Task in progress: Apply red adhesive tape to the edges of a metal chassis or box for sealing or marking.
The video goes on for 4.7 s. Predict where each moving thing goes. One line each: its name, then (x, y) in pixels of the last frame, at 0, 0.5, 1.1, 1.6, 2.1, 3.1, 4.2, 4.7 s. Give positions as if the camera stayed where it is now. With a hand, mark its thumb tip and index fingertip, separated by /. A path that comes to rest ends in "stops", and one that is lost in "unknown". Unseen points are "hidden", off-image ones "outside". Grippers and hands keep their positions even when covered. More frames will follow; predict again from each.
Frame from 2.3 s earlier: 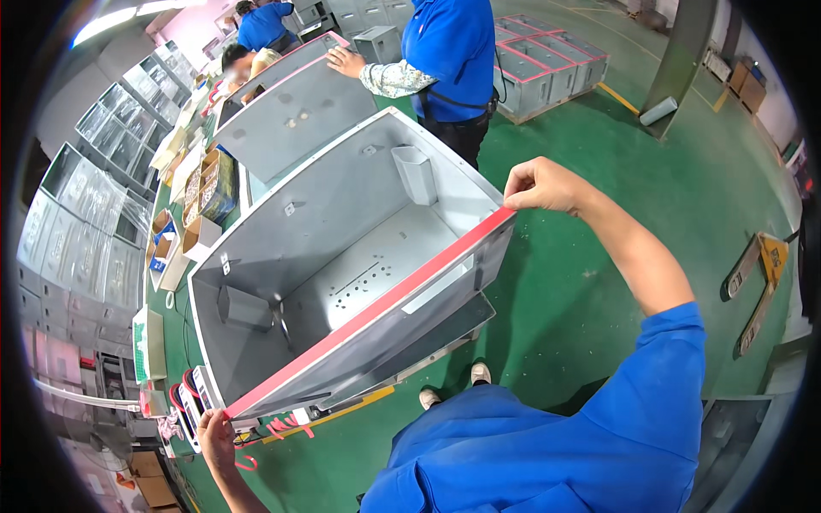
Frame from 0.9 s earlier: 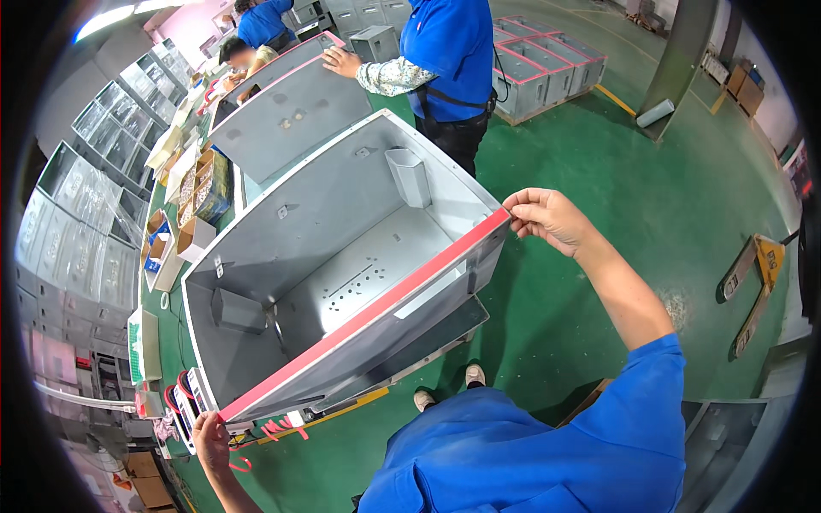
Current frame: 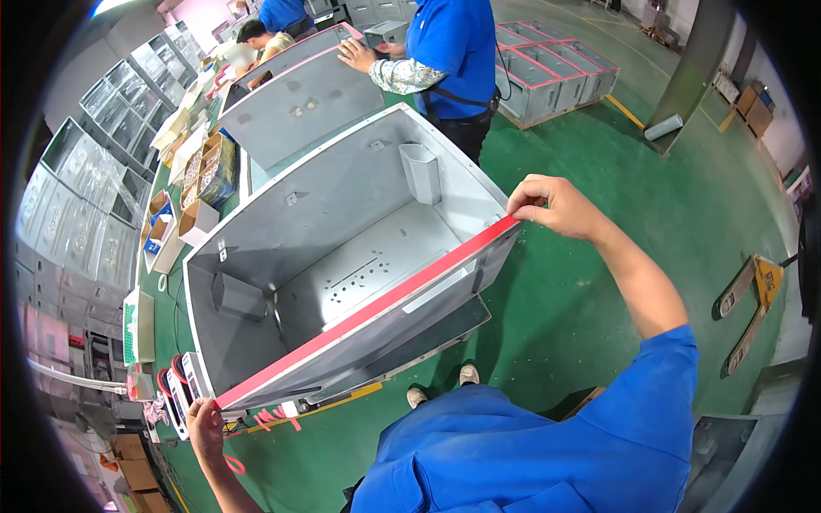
long red tape strip: (372, 309) (376, 306) (376, 306) (376, 307) (374, 307) (344, 330) stops

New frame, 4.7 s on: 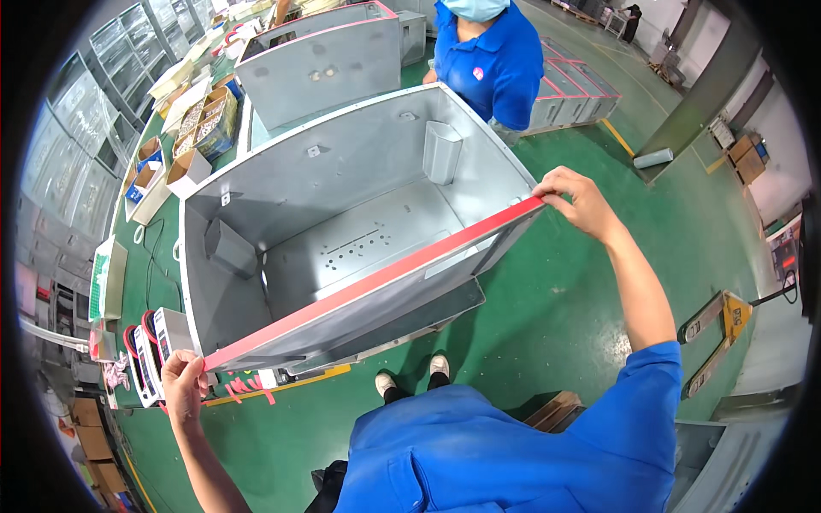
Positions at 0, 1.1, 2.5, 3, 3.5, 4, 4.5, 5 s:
long red tape strip: (373, 282) (358, 291) (355, 292) (356, 291) (358, 289) (323, 305) (314, 307) (312, 307)
left hand: (198, 359)/(193, 364) (200, 360)/(199, 364) (202, 358)/(198, 362) (200, 356)/(197, 362) (199, 356)/(196, 361) (207, 354)/(206, 359) stops
right hand: (547, 199)/(539, 193) (546, 191)/(542, 180) (459, 265)/(448, 236) (437, 273)/(425, 236) (435, 274)/(425, 236) (437, 273)/(418, 241) (440, 266)/(418, 237) (441, 266)/(420, 237)

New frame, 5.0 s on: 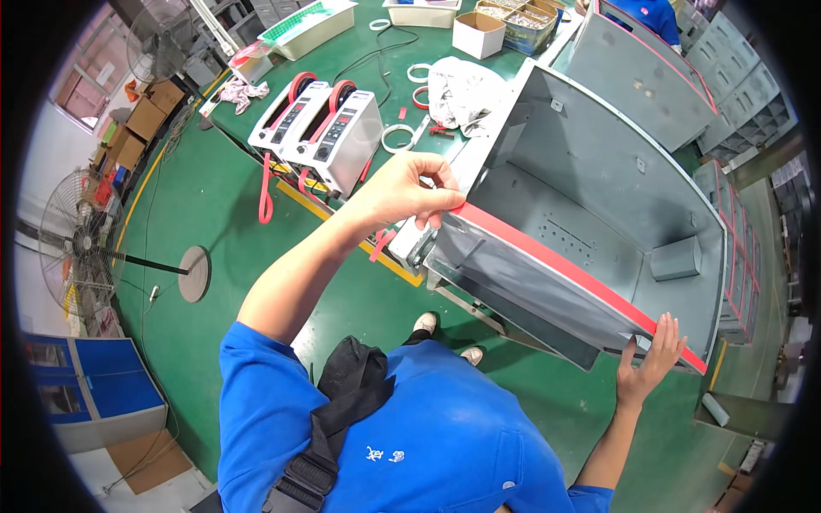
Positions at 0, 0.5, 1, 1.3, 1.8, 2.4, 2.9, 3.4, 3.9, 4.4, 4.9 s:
grey metal chassis box: (571, 218) (571, 218) (571, 218) (571, 218) (571, 218) (571, 218) (582, 239) (594, 253) stops
long red tape strip: (586, 280) (587, 282) (591, 287) (582, 287) (591, 289) (596, 300) (639, 333) (664, 348) (660, 353) (682, 339) (690, 334)
left hand: (462, 199)/(451, 200) (462, 202)/(450, 200) (458, 202)/(444, 183) (424, 189)/(427, 175) (414, 194)/(424, 178) (477, 188)/(498, 174) (535, 306)/(545, 291) (581, 369)/(595, 340) (581, 360)/(598, 325) (580, 327)/(572, 291) (574, 315)/(566, 276)
right hand: (640, 340)/(665, 317) (640, 342)/(664, 317) (638, 343)/(663, 318) (636, 344)/(664, 318) (527, 287)/(546, 251) (634, 346)/(661, 329) (702, 335)/(732, 331) (633, 363)/(655, 345) (607, 369)/(617, 349) (734, 318)/(733, 308) (736, 315)/(735, 313)

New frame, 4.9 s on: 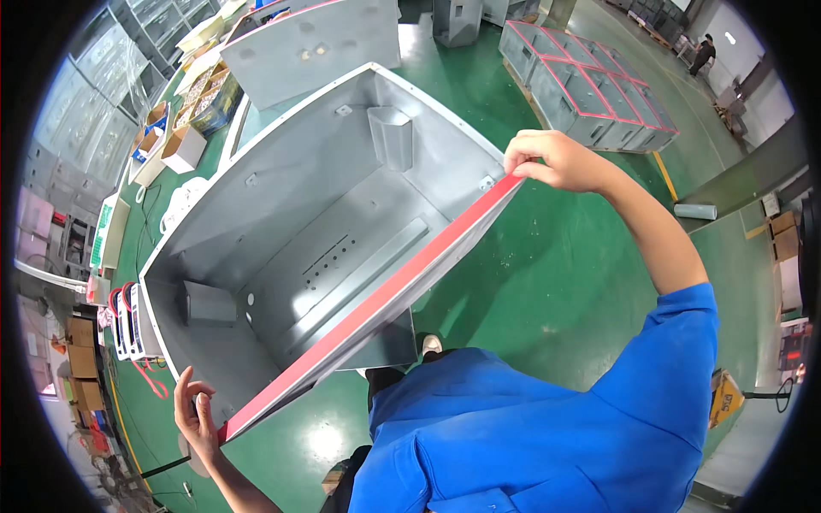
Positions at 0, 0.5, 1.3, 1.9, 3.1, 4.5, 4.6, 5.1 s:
grey metal chassis box: (331, 256) (330, 253) (331, 253) (330, 252) (308, 269) (279, 291) (278, 295) (289, 249)
long red tape strip: (378, 301) (370, 298) (371, 301) (369, 301) (374, 311) (388, 337) (380, 342) (331, 219)
left hand: (202, 392)/(187, 368) (196, 389)/(185, 370) (194, 389)/(185, 372) (192, 390)/(185, 372) (206, 414)/(200, 383) (224, 438)/(207, 405) (229, 450)/(216, 414) (202, 298)/(203, 254)
right hand: (522, 170)/(519, 170) (520, 172)/(521, 170) (520, 172)/(520, 170) (520, 170)/(520, 168) (512, 173)/(519, 146) (299, 447)/(325, 428) (315, 449)/(338, 429) (506, 354)/(507, 319)

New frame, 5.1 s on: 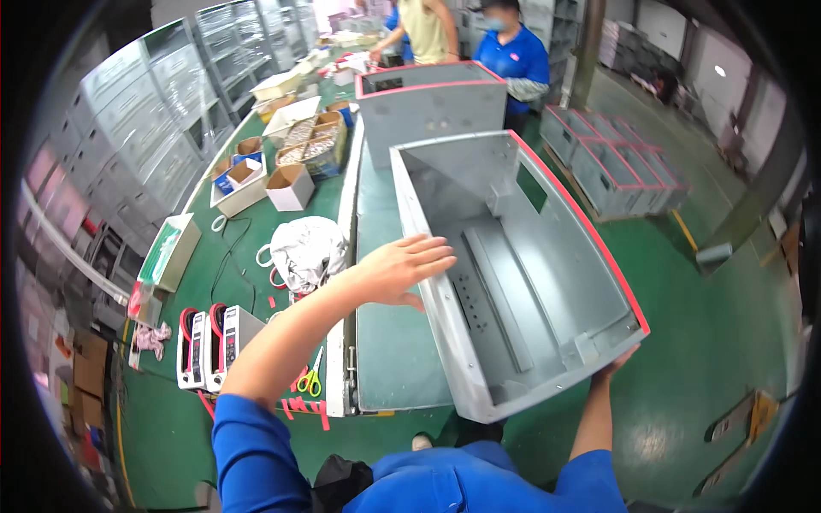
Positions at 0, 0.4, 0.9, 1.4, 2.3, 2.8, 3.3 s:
grey metal chassis box: (507, 269) (539, 250) (491, 278) (489, 286) stops
long red tape strip: (591, 231) (588, 186) (512, 183) (498, 180) stops
left hand: (418, 309)/(452, 260) (509, 312)/(494, 287) (449, 385)/(444, 362) (355, 474)/(358, 476) outside outside outside
right hand: (634, 344)/(626, 325) (645, 277)/(631, 267) (630, 325)/(620, 324) (513, 459)/(514, 464) (408, 412)/(400, 395) (391, 358)/(387, 343) (333, 301)/(329, 284)

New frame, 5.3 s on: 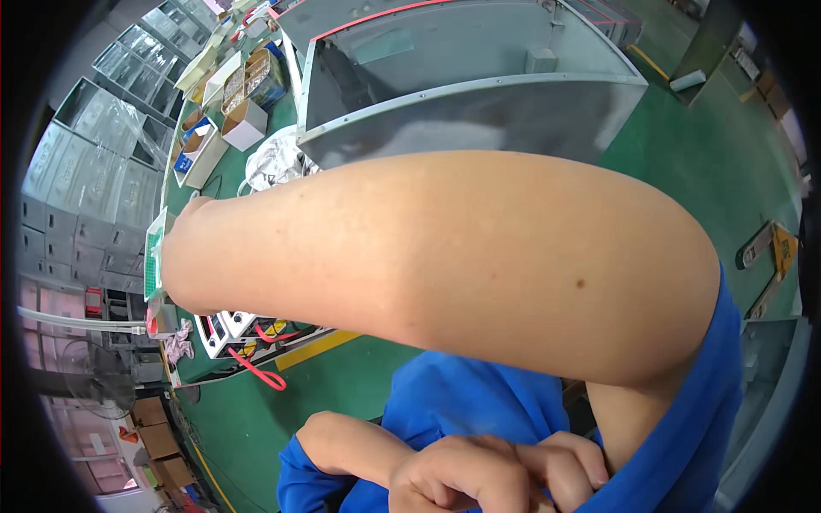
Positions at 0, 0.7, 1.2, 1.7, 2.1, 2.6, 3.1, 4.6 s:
grey metal chassis box: (462, 83) (462, 83) (462, 83) (462, 83) (462, 83) (462, 83) (462, 83) (481, 102)
long red tape strip: (378, 15) (378, 15) (378, 15) (378, 15) (378, 15) (378, 15) (378, 15) outside
left hand: outside outside outside (513, 360)/(527, 364) (488, 312)/(495, 293) (414, 375)/(412, 376) (407, 395)/(409, 400) (410, 163)/(388, 166)
right hand: (225, 290)/(209, 286) (230, 301)/(213, 295) (245, 306)/(226, 299) (329, 252)/(324, 243) (452, 273)/(442, 265) (501, 334)/(506, 328) (531, 311)/(534, 319) (558, 128)/(551, 89)

